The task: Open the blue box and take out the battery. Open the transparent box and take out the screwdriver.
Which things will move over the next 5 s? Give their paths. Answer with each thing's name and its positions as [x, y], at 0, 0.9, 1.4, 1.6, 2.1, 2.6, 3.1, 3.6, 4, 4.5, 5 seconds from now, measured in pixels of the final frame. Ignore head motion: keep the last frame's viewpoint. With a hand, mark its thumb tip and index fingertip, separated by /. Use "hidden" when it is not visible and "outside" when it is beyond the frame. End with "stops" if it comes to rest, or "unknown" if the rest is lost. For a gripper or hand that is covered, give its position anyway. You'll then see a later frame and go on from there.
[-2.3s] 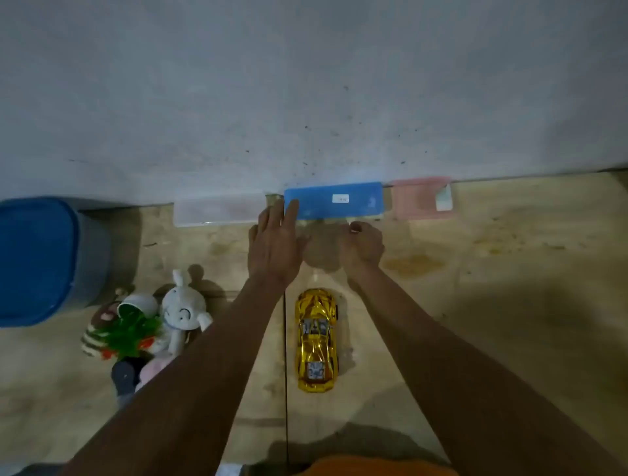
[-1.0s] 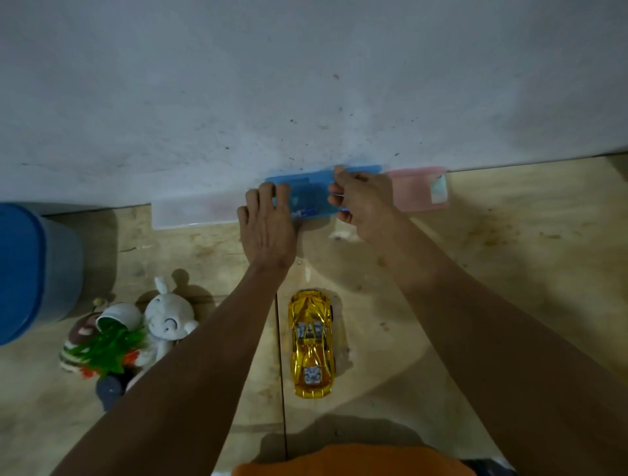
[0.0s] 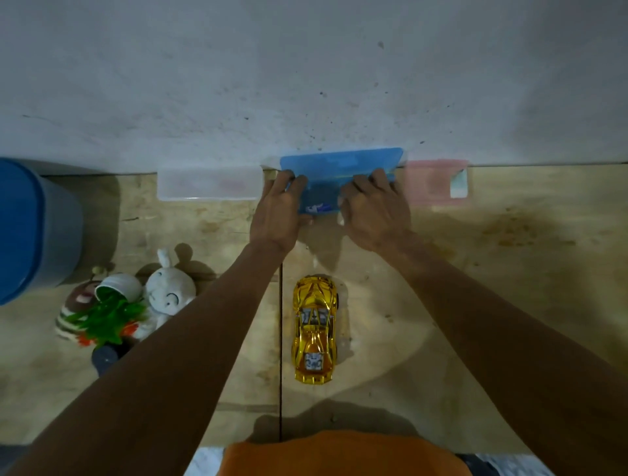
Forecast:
bunch of three blue batteries: [318, 208] [323, 205] [339, 204] [349, 226] [351, 224] [357, 238] stops
left hand: [303, 219]/[300, 180] [304, 221]/[301, 180] [295, 218]/[300, 180] [307, 221]/[302, 179] [308, 220]/[301, 179] [307, 220]/[302, 180] [312, 221]/[293, 184] [311, 210]/[304, 177] [316, 199]/[306, 170] [248, 224]/[239, 192] [177, 204]/[179, 169]
right hand: [346, 201]/[350, 195] [314, 203]/[329, 201] [340, 202]/[341, 204] [349, 227]/[351, 226] [350, 223]/[363, 221] [385, 221]/[381, 220] [385, 180]/[393, 152] [370, 205]/[376, 187] [364, 202]/[373, 180] [309, 217]/[313, 199] [204, 194]/[212, 207]

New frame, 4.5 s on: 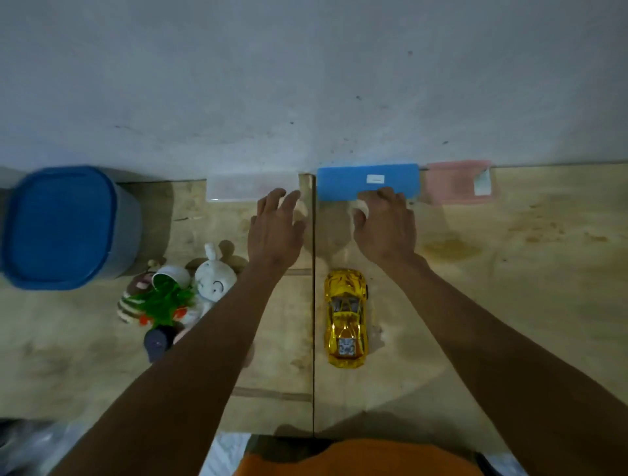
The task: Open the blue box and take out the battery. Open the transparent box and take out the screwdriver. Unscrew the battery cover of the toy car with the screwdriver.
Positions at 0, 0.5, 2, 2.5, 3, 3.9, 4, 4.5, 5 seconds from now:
transparent plastic box: [252, 187] [252, 187] [269, 184] stops
red and clear screwdriver: hidden hidden [255, 197] [253, 205] [250, 186] [412, 258] [436, 272] [502, 308] [503, 324]
gold toy car: [346, 317] [346, 317] [346, 317] [346, 317] [346, 317] [346, 317] [346, 317] [352, 305] [362, 322]
left hand: [300, 218]/[292, 189] [235, 203]/[238, 172] [238, 218]/[227, 183] [234, 214]/[229, 181] [232, 211]/[232, 183] [305, 253]/[288, 220] [348, 287]/[332, 253] [397, 331]/[384, 288] [412, 357]/[384, 310]
right hand: [357, 210]/[360, 195] [261, 192]/[266, 205] [263, 184]/[260, 179] [262, 200]/[263, 201] [258, 190]/[260, 189] [411, 254]/[412, 235] [436, 267]/[435, 250] [501, 306]/[497, 285] [500, 317]/[494, 295]

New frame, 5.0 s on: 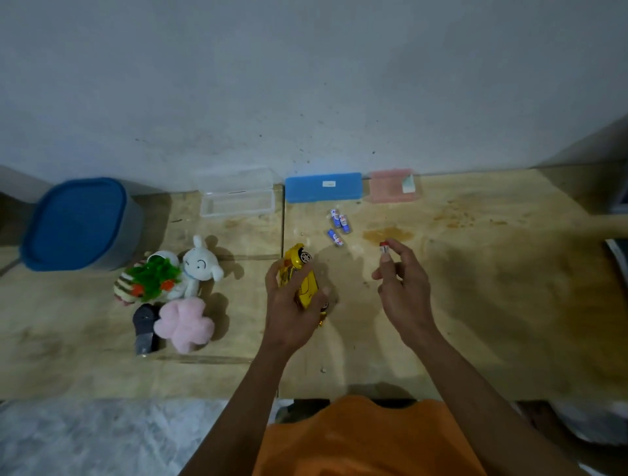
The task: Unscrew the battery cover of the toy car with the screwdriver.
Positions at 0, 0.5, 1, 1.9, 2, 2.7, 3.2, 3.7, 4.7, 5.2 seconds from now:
red and clear screwdriver: [386, 253] [340, 295] [290, 329] [398, 218] [387, 225] [353, 246] [358, 251] [358, 256] [347, 246] [341, 246]
gold toy car: [303, 284] [254, 316] [251, 352] [348, 289] [341, 291] [317, 301] [322, 305] [324, 305] [319, 306] [316, 308]
black battery cover: hidden hidden [231, 372] [351, 294] [342, 297] [313, 316] [318, 322] [321, 325] [315, 327] [310, 331]
left hand: [331, 292]/[312, 262] [270, 326]/[257, 276] [242, 349]/[245, 311] [364, 305]/[345, 242] [365, 310]/[335, 242] [341, 323]/[302, 249] [347, 329]/[308, 251] [350, 329]/[310, 249] [346, 334]/[309, 251] [343, 337]/[308, 256]
right hand: [386, 252]/[383, 239] [343, 291]/[339, 271] [295, 322]/[289, 305] [395, 207]/[396, 187] [386, 212]/[403, 166] [353, 235]/[376, 182] [357, 241]/[380, 187] [351, 246]/[375, 188] [345, 234]/[366, 169] [335, 236]/[360, 168]

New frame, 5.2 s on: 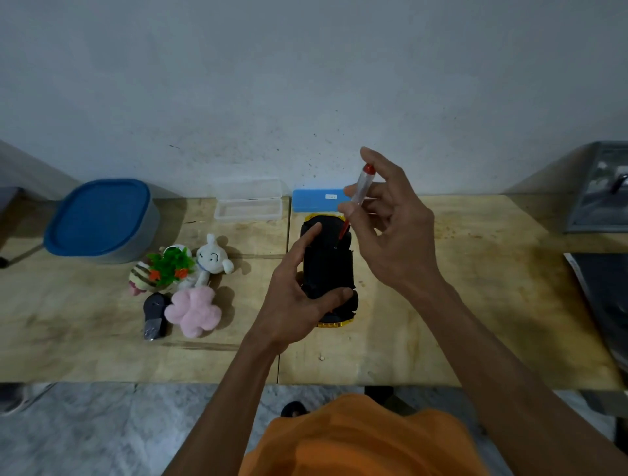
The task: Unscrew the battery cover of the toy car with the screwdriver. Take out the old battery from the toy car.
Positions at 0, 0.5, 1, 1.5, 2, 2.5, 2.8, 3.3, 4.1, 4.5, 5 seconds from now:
red and clear screwdriver: [355, 203] [353, 206] [312, 261] [304, 276] [331, 280] [357, 266] [360, 272] [369, 280] [370, 295] [369, 305] [369, 305]
gold toy car: [328, 269] [314, 279] [296, 293] [275, 307] [283, 308] [296, 277] [304, 276] [306, 270] [313, 278] [315, 281] [295, 268]
black battery cover: [329, 268] [315, 276] [297, 290] [276, 304] [299, 290] [340, 285] [347, 299] stops
blue AA battery: hidden hidden hidden hidden [276, 297] [294, 267] [302, 267] [305, 262] [312, 268] [314, 271] [294, 258]
blue AA battery: hidden hidden hidden hidden [282, 306] [295, 274] [303, 274] [304, 268] [312, 276] [315, 279] [294, 266]
blue AA battery: hidden hidden hidden hidden [282, 315] [296, 282] [304, 281] [305, 275] [313, 283] [316, 286] [294, 275]
left hand: [349, 292]/[323, 227] [334, 302]/[299, 229] [312, 316]/[280, 243] [290, 332]/[265, 262] [297, 329]/[276, 267] [310, 293]/[286, 245] [318, 292]/[294, 246] [319, 287]/[299, 239] [327, 295]/[305, 245] [330, 299]/[305, 248] [309, 288]/[286, 234]
right hand: [349, 201]/[370, 151] [341, 204]/[338, 182] [294, 262]/[287, 262] [279, 288]/[283, 275] [311, 276]/[309, 276] [348, 272]/[349, 275] [353, 281]/[355, 285] [366, 283]/[365, 287] [364, 277]/[370, 284] [361, 266]/[360, 263] [312, 253]/[302, 254]

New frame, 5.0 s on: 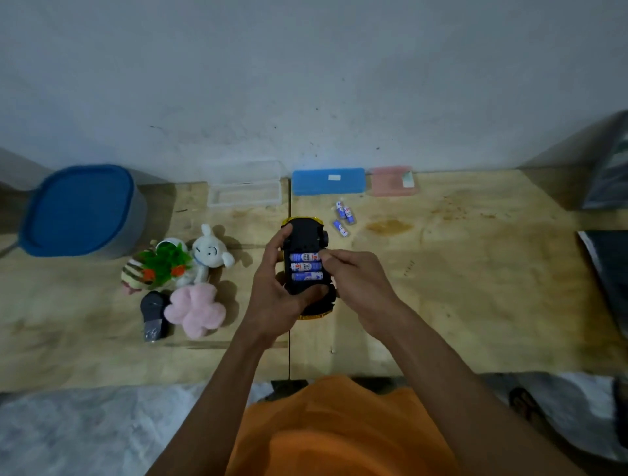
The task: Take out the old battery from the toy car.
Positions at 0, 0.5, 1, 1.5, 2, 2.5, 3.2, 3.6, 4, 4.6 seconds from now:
gold toy car: [307, 268] [270, 288] [280, 272] [312, 260] [316, 256] [312, 259] [297, 251] [297, 251] [293, 248] [303, 259]
blue AA battery: [305, 257] [263, 279] [271, 259] hidden hidden hidden hidden [356, 278] hidden hidden
blue AA battery: [306, 266] [263, 289] [273, 272] [310, 256] [320, 246] [330, 237] [337, 253] [341, 263] [336, 256] [329, 247]
blue AA battery: [307, 276] [264, 299] [275, 282] [311, 266] [310, 263] [313, 264] [297, 257] stops
left hand: [324, 290]/[295, 230] [280, 315]/[253, 248] [294, 296]/[268, 233] [326, 287]/[302, 219] [333, 284]/[307, 215] [327, 287]/[304, 219] [312, 279]/[284, 212] [312, 278]/[283, 212] [312, 276]/[279, 211] [316, 286]/[289, 220]
right hand: [325, 252]/[313, 252] [284, 278]/[279, 273] [278, 255]/[282, 250] [323, 219]/[316, 223] [301, 252]/[305, 254] [304, 243]/[301, 248] [322, 243]/[314, 252] [318, 251]/[311, 258] [319, 249]/[310, 252] [303, 243]/[303, 239]

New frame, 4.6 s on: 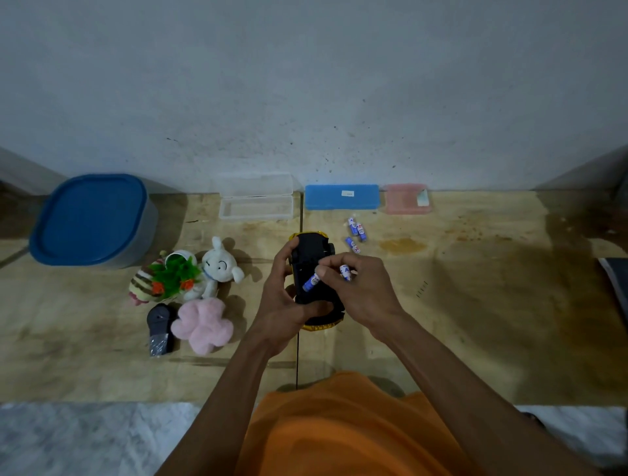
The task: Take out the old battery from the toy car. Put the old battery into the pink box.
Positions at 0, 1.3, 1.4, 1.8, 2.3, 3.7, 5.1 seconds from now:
gold toy car: [316, 281] [320, 298] [318, 299] [313, 301] [310, 294] stops
blue AA battery: hidden [384, 315] [387, 311] [394, 310] [440, 286] [433, 228] [403, 199]
blue AA battery: [345, 272] [383, 313] [386, 308] [392, 307] [439, 281] [431, 224] [408, 200]
blue AA battery: [313, 281] [383, 309] [385, 304] [391, 303] [450, 259] [431, 218] [421, 197]
left hand: [330, 311]/[305, 241] [327, 323]/[314, 268] [325, 326]/[314, 270] [329, 324]/[308, 267] [340, 272]/[316, 240] [405, 205]/[394, 184] [398, 205]/[388, 195]
right hand: [319, 267]/[318, 263] [375, 262]/[376, 288] [375, 260]/[378, 285] [384, 261]/[383, 285] [422, 245]/[425, 254] [430, 194]/[426, 206] [433, 188]/[433, 180]

